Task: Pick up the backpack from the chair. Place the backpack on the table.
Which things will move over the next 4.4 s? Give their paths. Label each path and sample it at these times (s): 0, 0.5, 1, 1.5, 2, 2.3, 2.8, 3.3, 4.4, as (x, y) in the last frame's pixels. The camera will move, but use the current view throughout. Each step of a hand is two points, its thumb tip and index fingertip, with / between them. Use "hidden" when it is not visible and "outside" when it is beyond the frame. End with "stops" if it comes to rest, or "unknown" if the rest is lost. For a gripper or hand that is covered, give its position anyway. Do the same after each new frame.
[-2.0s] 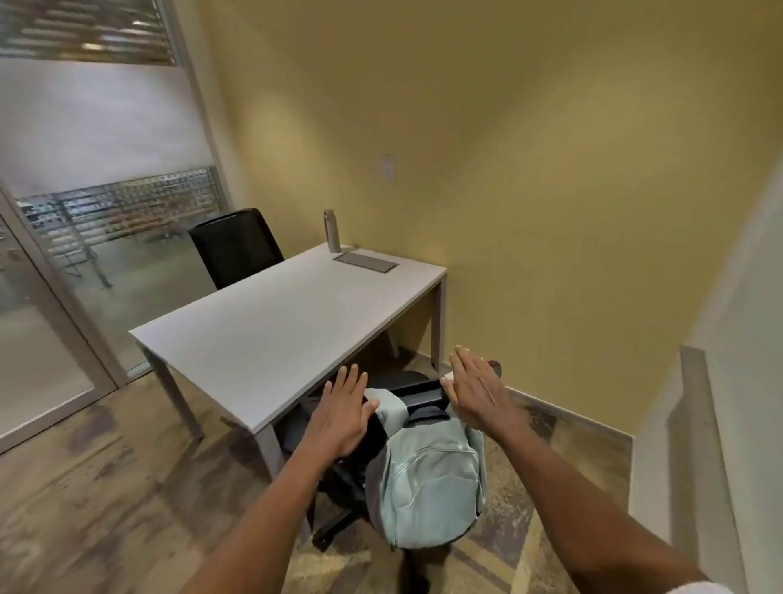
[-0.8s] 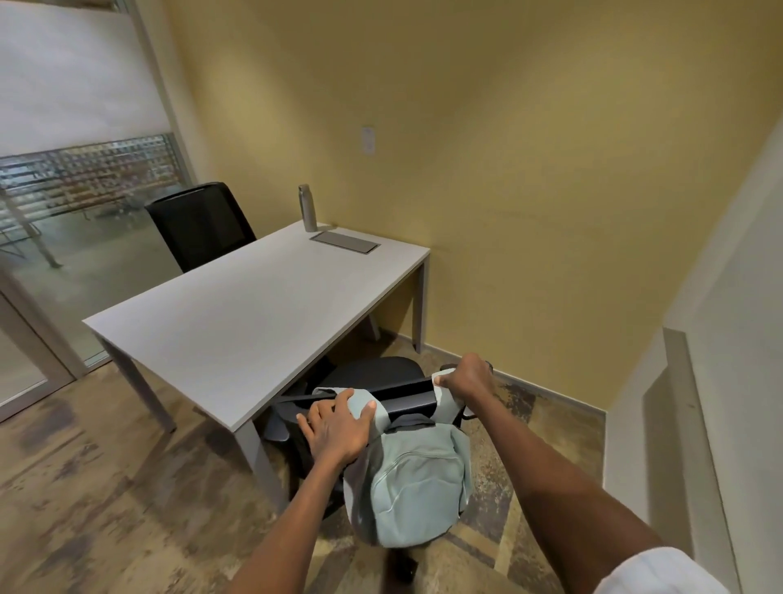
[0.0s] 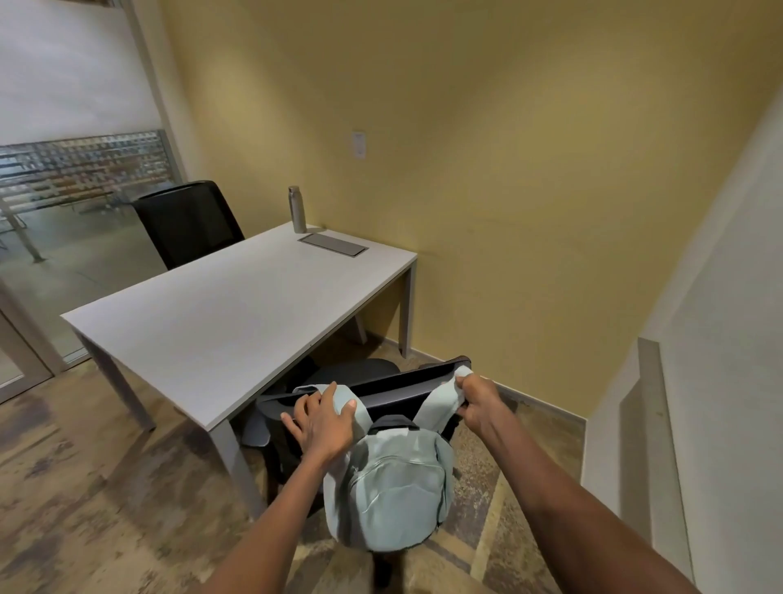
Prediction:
light blue-green backpack: (391, 484) (365, 512) (377, 545) (432, 552) (458, 521) (502, 489) (570, 398) (581, 307) (516, 205)
left hand: (349, 400)/(333, 385) (287, 405)/(269, 388) (294, 454)/(295, 460) (402, 444)/(412, 460) (502, 404)/(510, 425) (533, 359)/(539, 385) (567, 289)/(567, 298) (557, 260)/(554, 255) (501, 164)/(498, 174)
right hand: (454, 382)/(454, 380) (406, 385)/(406, 378) (408, 396)/(413, 387) (479, 397)/(483, 391) (511, 437)/(535, 382) (531, 421)/(529, 400) (591, 330)/(595, 330) (616, 243)/(618, 241) (528, 168)/(525, 172)

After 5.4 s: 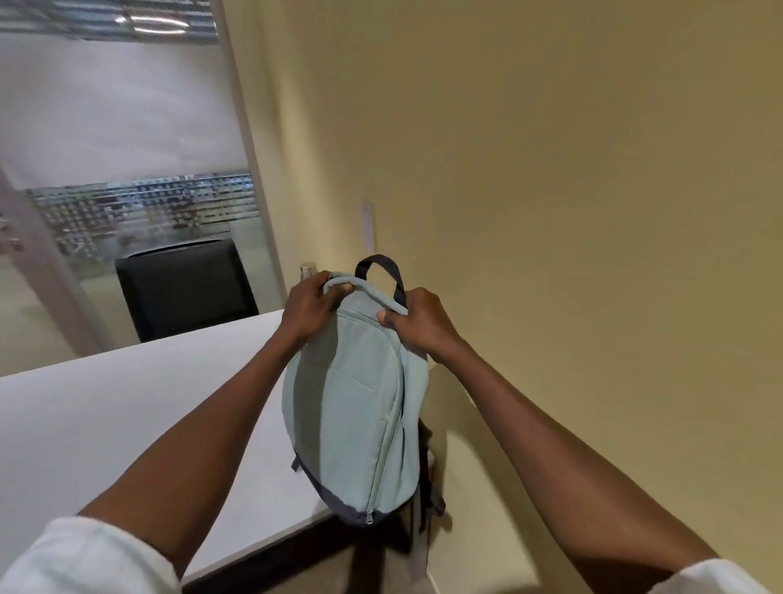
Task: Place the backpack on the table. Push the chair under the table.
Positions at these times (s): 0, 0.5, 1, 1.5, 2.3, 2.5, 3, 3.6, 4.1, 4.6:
light blue-green backpack: (357, 399) (379, 392) (387, 381) (392, 378) (385, 370) stops
left hand: (348, 284)/(347, 287) (362, 326)/(342, 320) (358, 369)/(340, 363) (373, 376)/(359, 358) (350, 363)/(340, 337) (338, 362)/(327, 333) (342, 411)/(325, 371) (355, 501)/(340, 432) outside/(244, 544) outside/(161, 560)
right hand: (380, 315)/(395, 323) (396, 322)/(399, 328) (405, 300)/(401, 296) (381, 345)/(378, 322) (383, 338)/(396, 314) (384, 338)/(400, 313) (427, 408)/(455, 373) (482, 513)/(522, 447) outside outside

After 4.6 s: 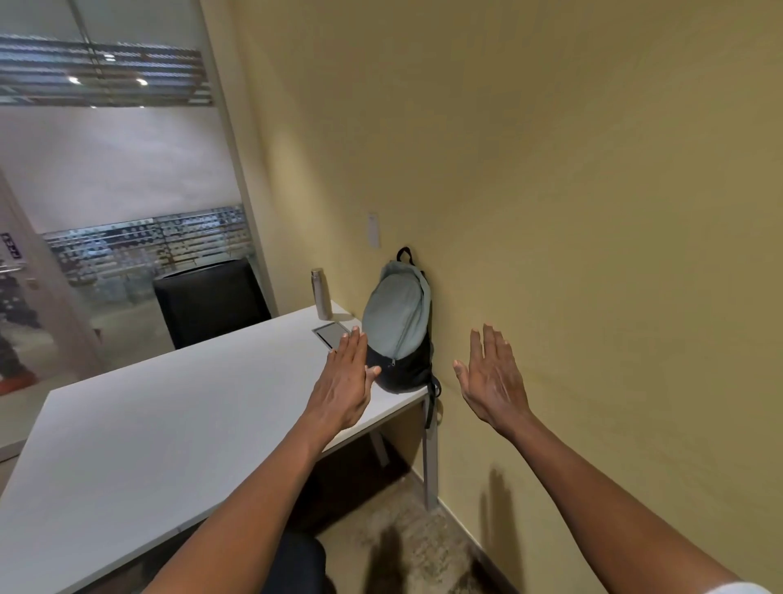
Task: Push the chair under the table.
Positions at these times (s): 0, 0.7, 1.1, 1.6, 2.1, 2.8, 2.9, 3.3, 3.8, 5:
black office chair: (294, 566) (294, 566) (294, 566) (294, 566) (294, 566) (294, 566) (294, 566) (294, 566) outside outside
left hand: (374, 365)/(360, 331) (336, 376)/(329, 339) (243, 416)/(240, 372) (128, 446)/(127, 398) outside/(8, 478) outside outside outside outside outside/(117, 566)
right hand: (459, 360)/(480, 334) (432, 380)/(461, 352) (363, 420)/(403, 388) (294, 444)/(335, 404) (133, 543)/(198, 492) outside outside outside outside (152, 568)/(224, 509)

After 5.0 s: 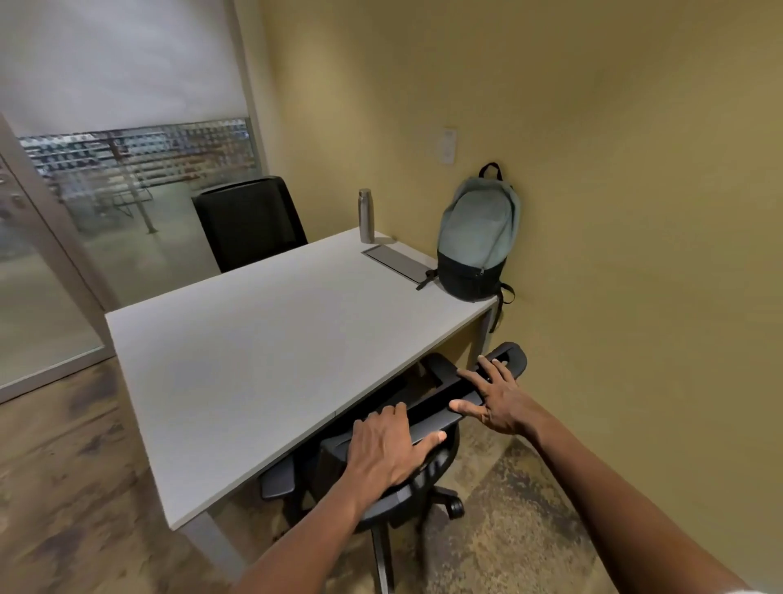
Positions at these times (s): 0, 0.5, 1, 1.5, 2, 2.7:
black office chair: (410, 463) (409, 428) (405, 407) (410, 395) (412, 389) (417, 387)
left hand: (443, 432)/(400, 411) (447, 376)/(409, 369) (440, 352)/(406, 350) (434, 342)/(403, 343) (433, 340)/(403, 342) (421, 343)/(386, 326)
right hand: (452, 403)/(459, 369) (452, 358)/(449, 329) (443, 338)/(440, 313) (440, 328)/(435, 303) (438, 327)/(434, 303) (438, 327)/(445, 304)

